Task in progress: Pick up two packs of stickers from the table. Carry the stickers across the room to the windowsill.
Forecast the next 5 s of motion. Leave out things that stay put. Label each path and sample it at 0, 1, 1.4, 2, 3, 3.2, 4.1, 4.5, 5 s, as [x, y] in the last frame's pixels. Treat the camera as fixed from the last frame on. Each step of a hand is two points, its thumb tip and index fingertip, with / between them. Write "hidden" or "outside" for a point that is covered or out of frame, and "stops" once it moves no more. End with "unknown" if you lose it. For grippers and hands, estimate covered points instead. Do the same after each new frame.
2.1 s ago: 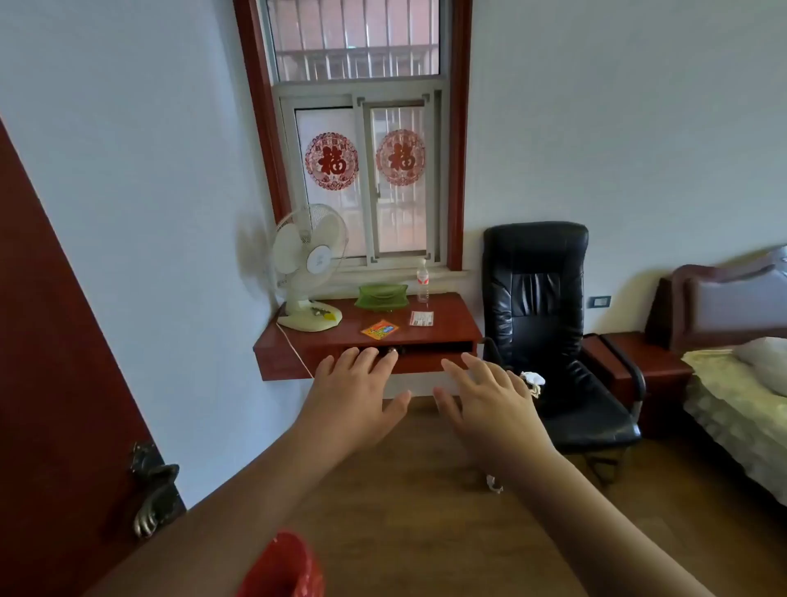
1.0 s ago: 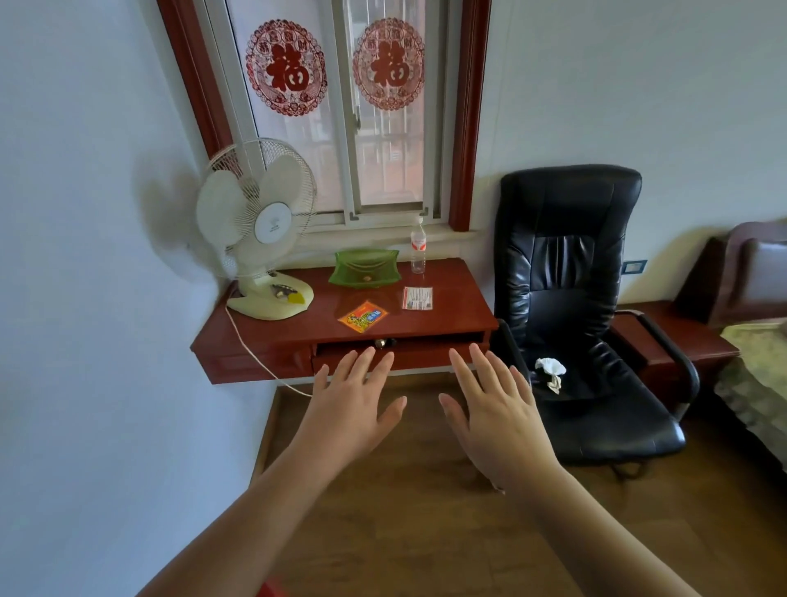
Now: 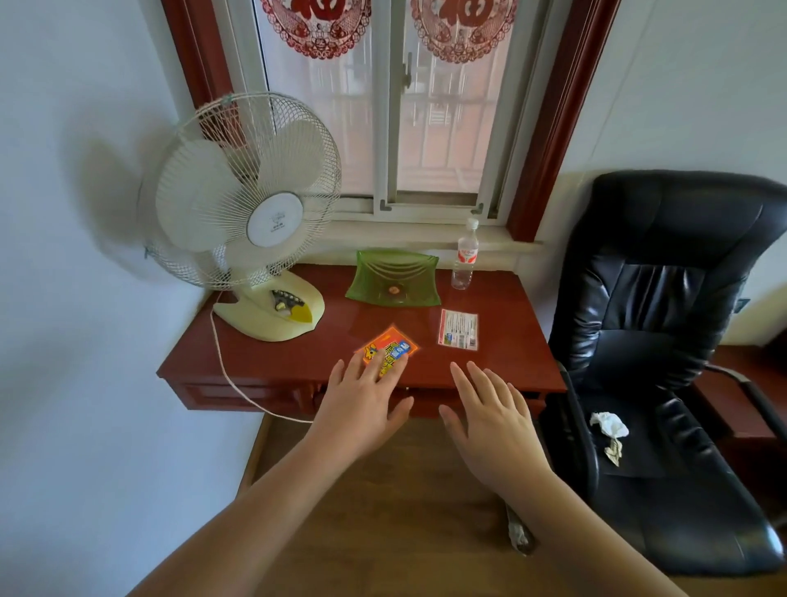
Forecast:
orange sticker pack with cartoon front: [387, 351] [387, 351] [387, 351] [393, 351] [390, 371] [398, 362] [406, 355] [493, 388] [727, 533]
sticker pack with white printed back: [459, 330] [459, 330] [459, 330] [457, 334] [468, 332] [472, 333] [467, 373] [563, 433] outside
left hand: [409, 395]/[401, 350] [415, 338]/[408, 318] [404, 357]/[388, 329] [405, 358]/[380, 328] [388, 361]/[378, 346] [396, 355]/[393, 350] [402, 338]/[410, 336] [491, 364]/[499, 367] [731, 503]/[741, 511]
right hand: [441, 404]/[456, 358] [442, 327]/[445, 309] [452, 325]/[461, 318] [452, 329]/[487, 336] [484, 329]/[483, 330] [478, 331]/[479, 331] [474, 362]/[469, 366] [572, 420]/[564, 423] outside

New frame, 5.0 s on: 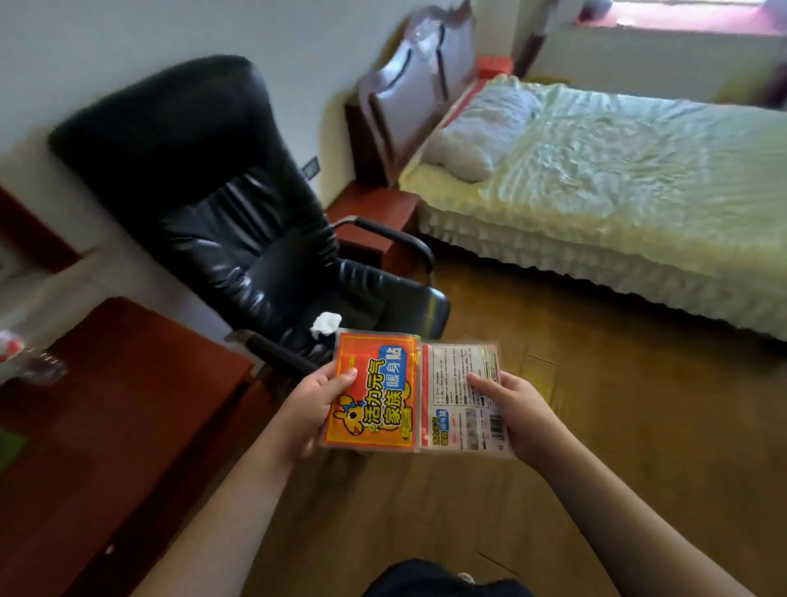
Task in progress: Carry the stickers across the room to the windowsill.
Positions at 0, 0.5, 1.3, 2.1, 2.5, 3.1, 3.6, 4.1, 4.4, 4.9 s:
orange sticker pack with cartoon front: [373, 390] [470, 333] [670, 292] outside outside outside outside outside outside outside
sticker pack with white printed back: [465, 398] [550, 358] [750, 361] outside outside outside outside outside outside outside
left hand: [355, 372]/[366, 366] [454, 316]/[461, 318] [663, 282]/[665, 282] outside outside outside outside outside outside outside
right hand: [466, 379]/[461, 381] [552, 343]/[543, 347] [769, 354]/[749, 356] outside outside outside outside outside outside outside

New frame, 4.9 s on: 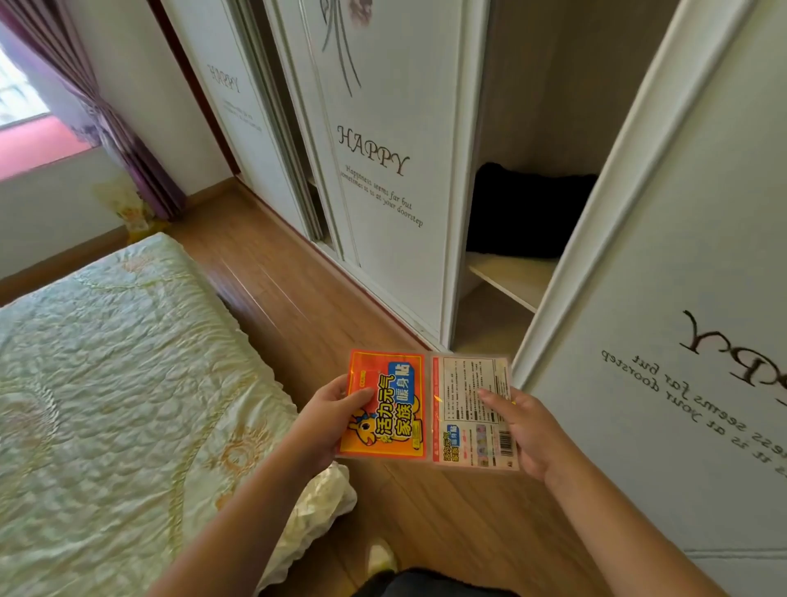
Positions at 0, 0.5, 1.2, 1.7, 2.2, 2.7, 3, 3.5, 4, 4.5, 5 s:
orange sticker pack with cartoon front: [385, 405] [329, 310] [300, 236] [250, 218] [192, 195] [183, 159] [176, 148] [140, 137] [132, 124] [123, 108] [86, 105]
sticker pack with white printed back: [475, 411] [399, 301] [353, 220] [299, 202] [237, 178] [220, 145] [212, 134] [177, 124] [167, 113] [155, 100] [116, 97]
left hand: [372, 388]/[373, 380] [316, 300]/[320, 295] [289, 229]/[291, 227] [239, 214]/[241, 212] [181, 191]/[184, 190] [173, 156]/[174, 155] [166, 144]/[167, 145] [130, 134]/[132, 134] [123, 120]/[124, 121] [115, 103]/[117, 107] [79, 100]/[81, 106]
right hand: [479, 392]/[472, 394] [400, 287]/[399, 290] [354, 208]/[351, 212] [297, 191]/[294, 197] [234, 168]/[235, 174] [217, 136]/[217, 142] [208, 126]/[209, 133] [173, 115]/[175, 122] [164, 105]/[165, 110] [151, 93]/[152, 99] [112, 90]/[114, 97]

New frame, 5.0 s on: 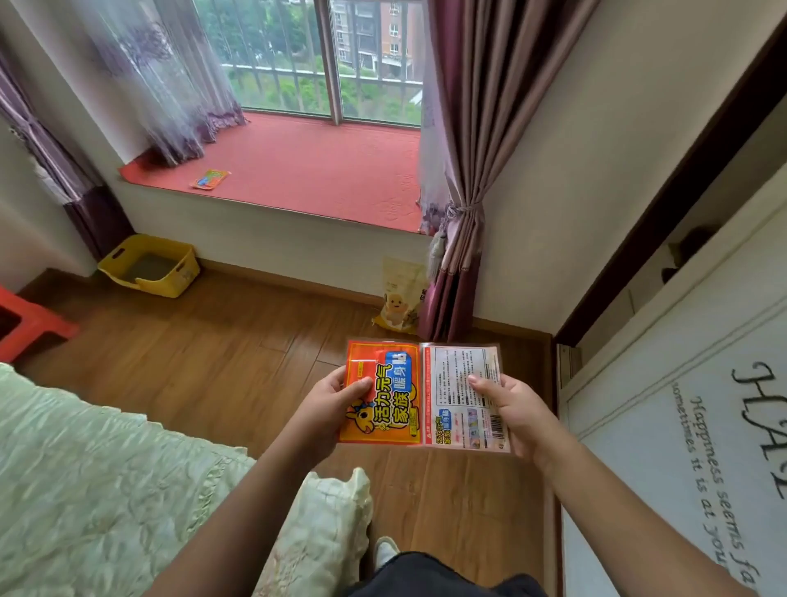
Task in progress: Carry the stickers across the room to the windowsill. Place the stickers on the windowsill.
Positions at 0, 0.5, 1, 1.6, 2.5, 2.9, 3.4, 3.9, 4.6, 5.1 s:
orange sticker pack with cartoon front: [381, 393] [360, 312] [351, 252] [275, 224] [192, 175] [170, 163] [118, 152] [122, 137] [152, 115] [162, 121]
sticker pack with white printed back: [465, 396] [427, 311] [408, 236] [330, 206] [237, 164] [213, 153] [162, 145] [160, 133] [182, 114] [183, 125]
left hand: [376, 381]/[377, 375] [355, 299]/[356, 300] [345, 240]/[341, 250] [263, 217]/[264, 221] [185, 168]/[187, 171] [160, 157]/[164, 159] [106, 147]/[112, 148] [114, 131]/[119, 133] [148, 108]/[154, 113] [162, 112]/[170, 118]
right hand: [470, 379]/[463, 380] [429, 295]/[424, 298] [407, 221]/[402, 228] [328, 193]/[327, 200] [234, 154]/[232, 160] [209, 142]/[208, 148] [160, 134]/[159, 140] [162, 125]/[159, 128] [188, 109]/[183, 110] [190, 120]/[187, 122]

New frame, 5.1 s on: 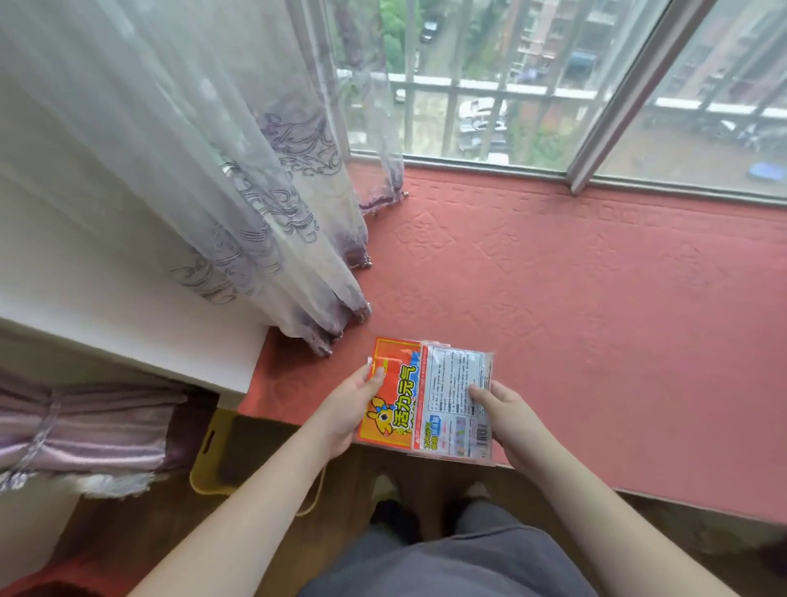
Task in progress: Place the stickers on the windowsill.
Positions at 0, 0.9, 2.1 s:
sticker pack with white printed back: [454, 402] [421, 418] [426, 399]
left hand: [386, 368]/[396, 365] [403, 395]/[408, 401] [401, 378]/[402, 383]
right hand: [469, 386]/[454, 385] [445, 416]/[442, 414] [450, 394]/[450, 397]

